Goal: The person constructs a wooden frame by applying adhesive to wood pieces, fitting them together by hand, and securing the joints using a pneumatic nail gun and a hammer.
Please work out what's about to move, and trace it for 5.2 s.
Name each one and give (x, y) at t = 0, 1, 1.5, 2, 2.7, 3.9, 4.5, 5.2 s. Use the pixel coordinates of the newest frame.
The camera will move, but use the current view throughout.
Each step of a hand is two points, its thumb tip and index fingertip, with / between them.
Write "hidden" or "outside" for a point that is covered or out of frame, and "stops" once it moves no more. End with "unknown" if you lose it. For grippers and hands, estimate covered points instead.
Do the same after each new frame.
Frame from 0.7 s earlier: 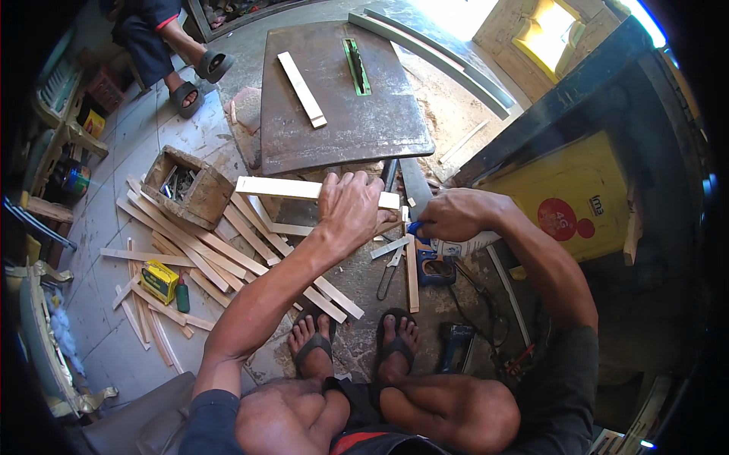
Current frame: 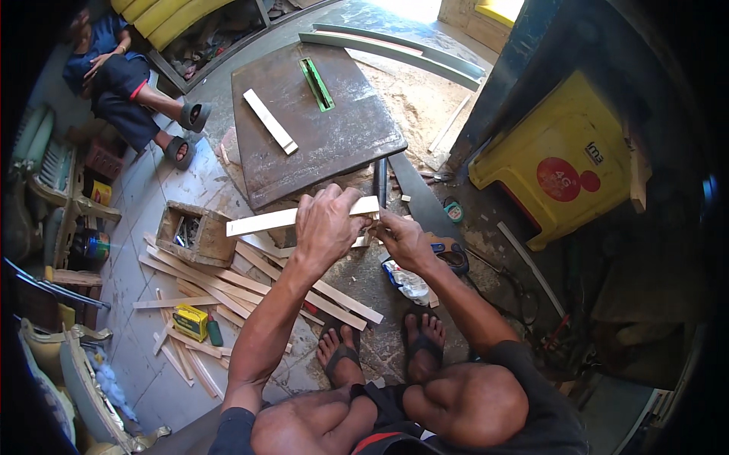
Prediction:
left hand: (366, 220)/(355, 199) (365, 218)/(360, 198) (372, 221)/(361, 196) (370, 216)/(364, 197) (373, 219)/(367, 198) (382, 222)/(365, 204) stops
right hand: (375, 232)/(369, 201) (370, 228)/(365, 199) (368, 229)/(366, 201) (475, 364)/(471, 352) (438, 398)/(419, 394) (419, 198)/(426, 187) stops

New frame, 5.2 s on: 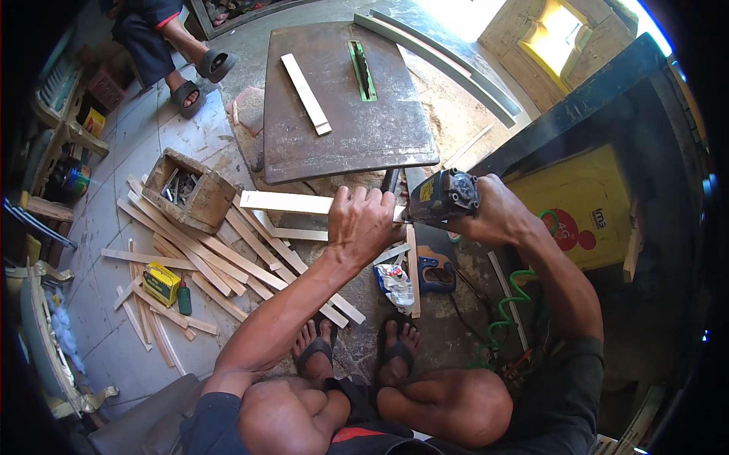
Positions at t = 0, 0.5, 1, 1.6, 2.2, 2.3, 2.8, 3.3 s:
light wooden frame: (319, 205) (316, 202) (311, 180) (344, 158) (344, 153) (351, 161) (364, 170) (376, 249)
black pneumatic nail gun: (444, 197) (467, 228) hidden hidden hidden hidden hidden hidden
hand saw with blue handle: (431, 235) (431, 235) (431, 235) (434, 215) (432, 219) (440, 222) (451, 230) (487, 240)
left hand: (400, 228)/(383, 210) (400, 224)/(380, 209) (368, 189)/(377, 177) (401, 118)/(399, 109) (394, 114)/(397, 105) (394, 115)/(397, 106) (410, 117)/(414, 107) (383, 189)/(407, 160)
right hand: (450, 220)/(458, 211) (466, 253)/(463, 236) (453, 371)/(455, 367) (421, 272)/(423, 264) (426, 294)/(428, 282) (431, 297)/(437, 285) (436, 306)/(440, 289) (434, 202)/(430, 179)

